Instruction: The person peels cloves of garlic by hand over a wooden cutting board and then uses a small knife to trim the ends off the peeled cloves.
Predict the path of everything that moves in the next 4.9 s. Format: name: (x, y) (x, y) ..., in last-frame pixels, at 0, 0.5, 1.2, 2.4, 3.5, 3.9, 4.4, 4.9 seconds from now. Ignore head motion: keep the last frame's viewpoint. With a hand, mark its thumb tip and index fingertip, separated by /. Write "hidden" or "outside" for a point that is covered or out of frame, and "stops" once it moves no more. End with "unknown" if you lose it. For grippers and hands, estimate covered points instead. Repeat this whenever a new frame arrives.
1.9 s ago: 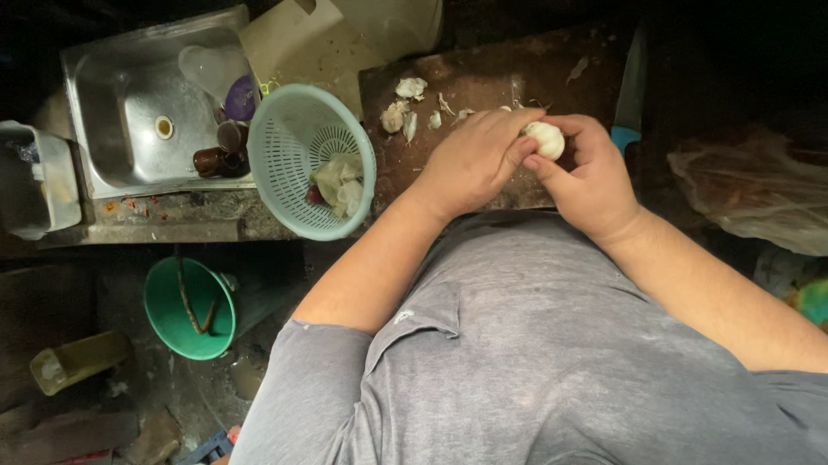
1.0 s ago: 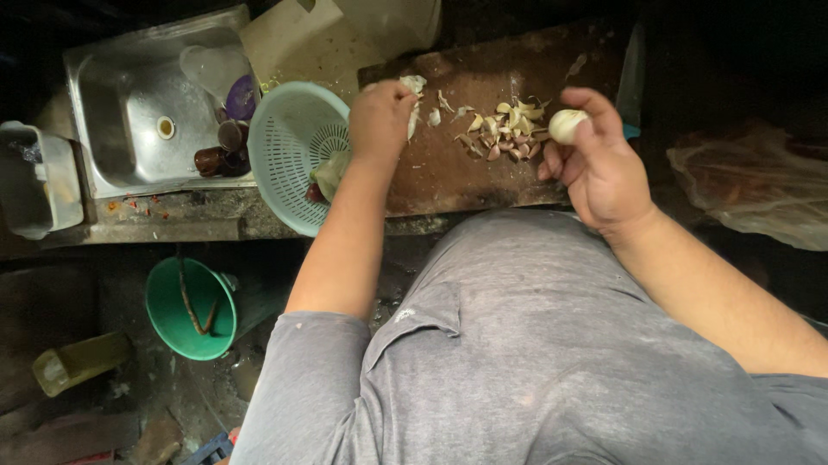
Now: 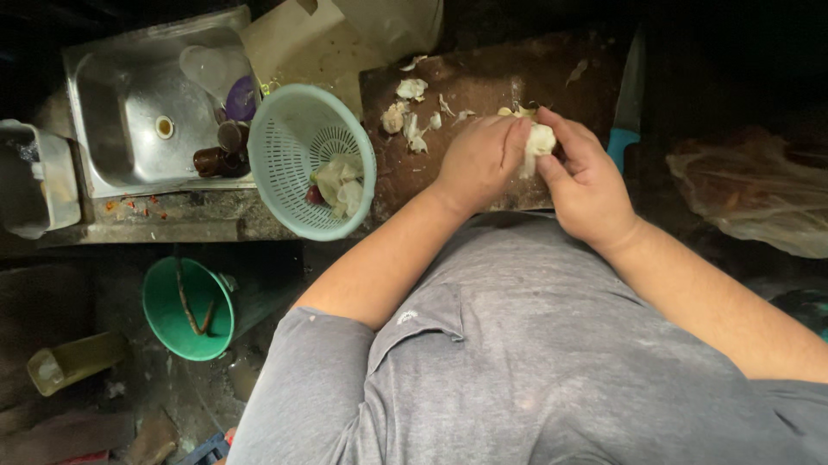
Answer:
white garlic bulb: (540, 139) (559, 123) (552, 126) (543, 142) (554, 132) (563, 134) (552, 146) (542, 156)
left hand: (529, 126)/(529, 131) (507, 117)/(493, 126) (409, 113)/(399, 111) (525, 129)/(525, 138) (539, 141)/(535, 128) (539, 136)/(540, 132) (539, 152)/(547, 123) (532, 159)/(549, 137)
right hand: (538, 161)/(542, 113) (567, 138)/(562, 97) (558, 137)/(555, 97) (549, 151)/(539, 114) (547, 158)/(561, 113) (562, 153)/(575, 108) (536, 165)/(550, 113) (526, 168)/(534, 128)

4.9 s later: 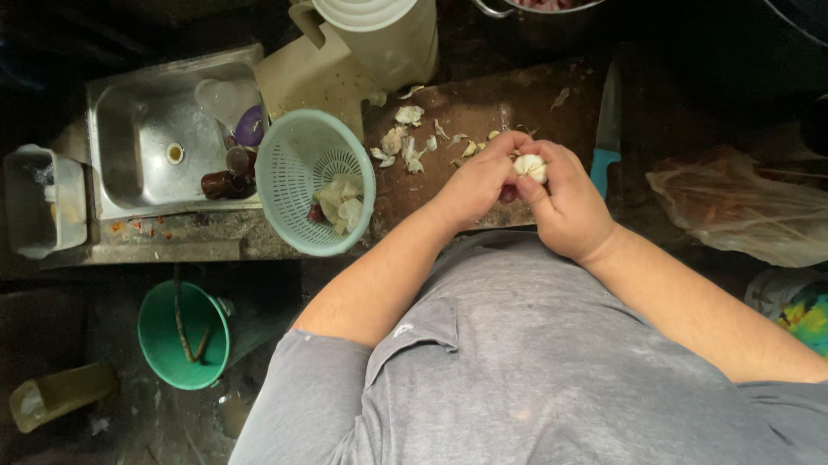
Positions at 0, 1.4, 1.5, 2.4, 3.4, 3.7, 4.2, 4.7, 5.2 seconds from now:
white garlic bulb: (529, 168) (535, 166) (534, 168) (540, 153) (537, 145) (535, 152) (535, 159) (538, 148) (540, 149)
left hand: (521, 173)/(535, 153) (541, 172)/(542, 148) (541, 171)/(543, 140) (537, 157)/(530, 148) (508, 149)/(510, 151) (525, 166)/(515, 163) (533, 166)/(521, 183) (515, 148)/(518, 164) (525, 151)/(525, 147)
right hand: (514, 177)/(520, 140) (545, 155)/(540, 145) (546, 151)/(537, 141) (547, 149)/(543, 133) (549, 139)/(541, 127) (544, 144)/(522, 133) (531, 156)/(526, 145) (556, 133)/(533, 128) (556, 140)/(532, 126)

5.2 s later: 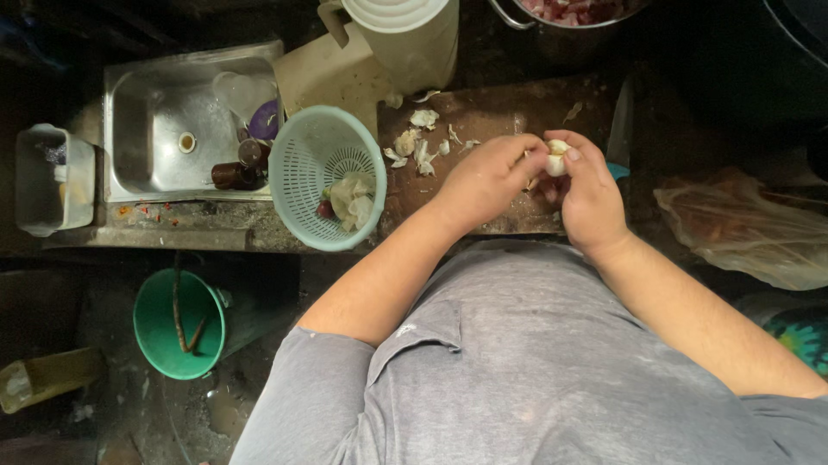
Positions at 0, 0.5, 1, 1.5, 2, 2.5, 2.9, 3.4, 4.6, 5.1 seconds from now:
white garlic bulb: (555, 158) (548, 159) (597, 140) (546, 160) (539, 155) (544, 157) (554, 152) (552, 146) (531, 142) (537, 146)
left hand: (540, 159)/(540, 155) (539, 172)/(535, 165) (490, 136)/(482, 145) (505, 160)/(524, 147) (529, 163)/(531, 143) (536, 156)/(551, 144) (538, 154)/(553, 137) (533, 151)/(543, 144) (527, 153)/(532, 125) (536, 154)/(540, 137)
right hand: (571, 150)/(547, 135) (550, 159)/(537, 148) (617, 129)/(597, 114) (538, 168)/(538, 150) (530, 165)/(537, 134) (540, 165)/(543, 140) (555, 154)/(551, 138) (561, 143)/(551, 129) (536, 147)/(529, 144) (537, 156)/(538, 134)

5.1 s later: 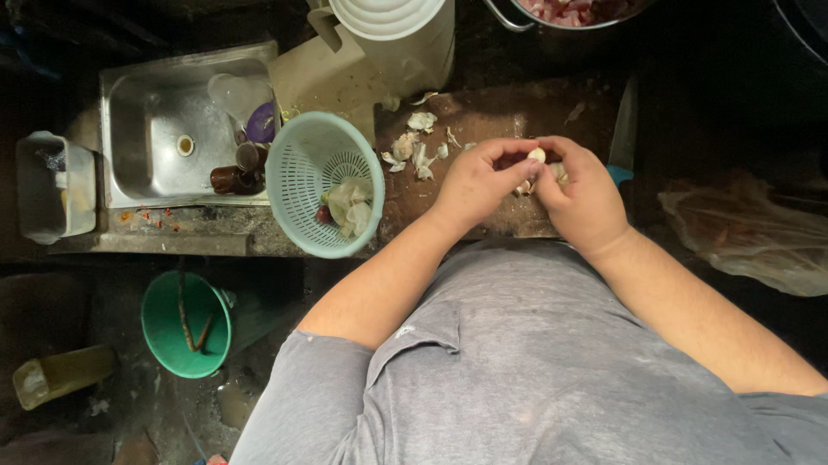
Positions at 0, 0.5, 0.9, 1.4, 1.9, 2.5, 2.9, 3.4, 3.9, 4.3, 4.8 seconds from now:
white garlic bulb: (537, 156) (541, 162) (551, 152) (552, 168) (541, 154) (533, 166) (532, 167) (487, 146) (516, 157) (524, 160) (508, 152)
left hand: (536, 165)/(540, 146) (539, 166)/(542, 154) (501, 154)/(503, 143) (492, 156)/(499, 145) (534, 166)/(541, 144) (531, 181)/(539, 154) (534, 178)/(541, 159) (490, 148)/(488, 131) (501, 153)/(507, 144) (527, 170)/(527, 155) (496, 149)/(504, 139)
right hand: (537, 168)/(538, 144) (547, 163)/(546, 148) (553, 154)/(547, 155) (556, 156)/(535, 137) (562, 154)/(539, 134) (541, 174)/(541, 158) (550, 159)/(540, 158) (537, 156)/(541, 141) (524, 169)/(526, 149) (531, 170)/(535, 151) (541, 157)/(545, 146)

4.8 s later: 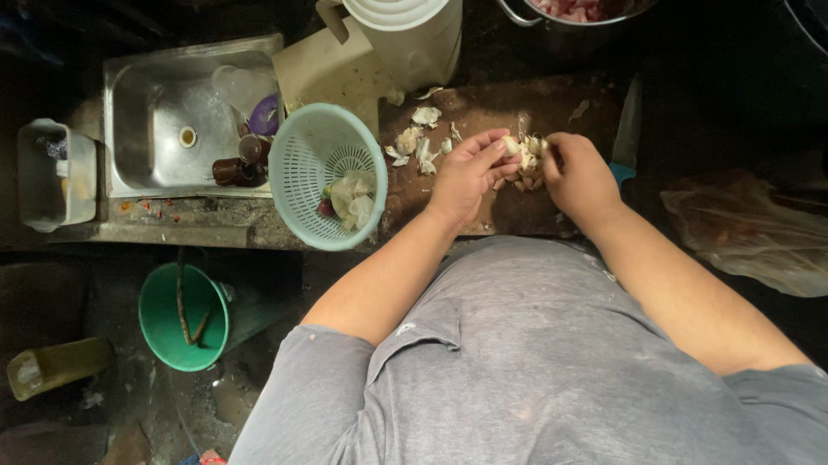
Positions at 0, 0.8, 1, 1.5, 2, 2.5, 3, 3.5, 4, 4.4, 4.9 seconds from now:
white garlic bulb: (511, 146) (529, 152) (532, 153) (536, 147) (542, 144) (541, 151) (531, 154) (547, 155) (543, 154) hidden hidden
left hand: (499, 143)/(507, 133) (529, 158)/(529, 148) (532, 156)/(534, 150) (519, 149)/(525, 144) (536, 149)/(533, 152) (535, 152)/(541, 152) (517, 142)/(524, 152) (506, 156)/(505, 155) (529, 169)/(529, 162) (502, 140)/(500, 144) (463, 144)/(457, 140)
right hand: (544, 152)/(548, 141) (527, 163)/(533, 145) (531, 161)/(536, 150) (545, 143)/(534, 139) (546, 149)/(539, 137) (539, 158)/(544, 140) (530, 161)/(532, 150) (547, 156)/(544, 153) (542, 156)/(534, 159) (545, 154)/(547, 150) (561, 152)/(563, 138)

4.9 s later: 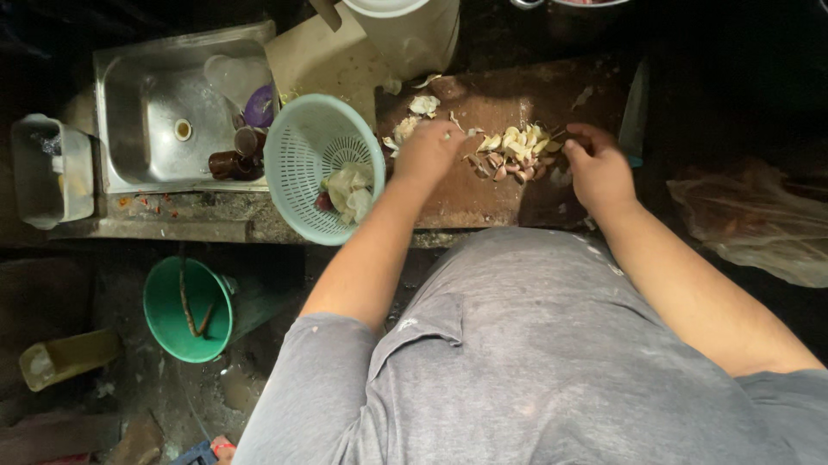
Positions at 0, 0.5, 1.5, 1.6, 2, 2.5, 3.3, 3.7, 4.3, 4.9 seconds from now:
left hand: (463, 134)/(457, 130) (434, 164)/(433, 165) (535, 150)/(541, 136) (527, 151)/(540, 138) (534, 155)/(539, 153) (531, 153)/(537, 153) (540, 162)/(542, 159) (541, 162)/(540, 160) (547, 155)/(551, 150) (540, 146)/(543, 143)
right hand: (565, 142)/(567, 127) (560, 145)/(560, 129) (540, 172)/(547, 147) (539, 168)/(546, 146) (534, 164)/(539, 148) (535, 166)/(533, 164) (540, 161)/(548, 150) (537, 163)/(547, 152) (542, 154)/(556, 141) (536, 148)/(539, 120)

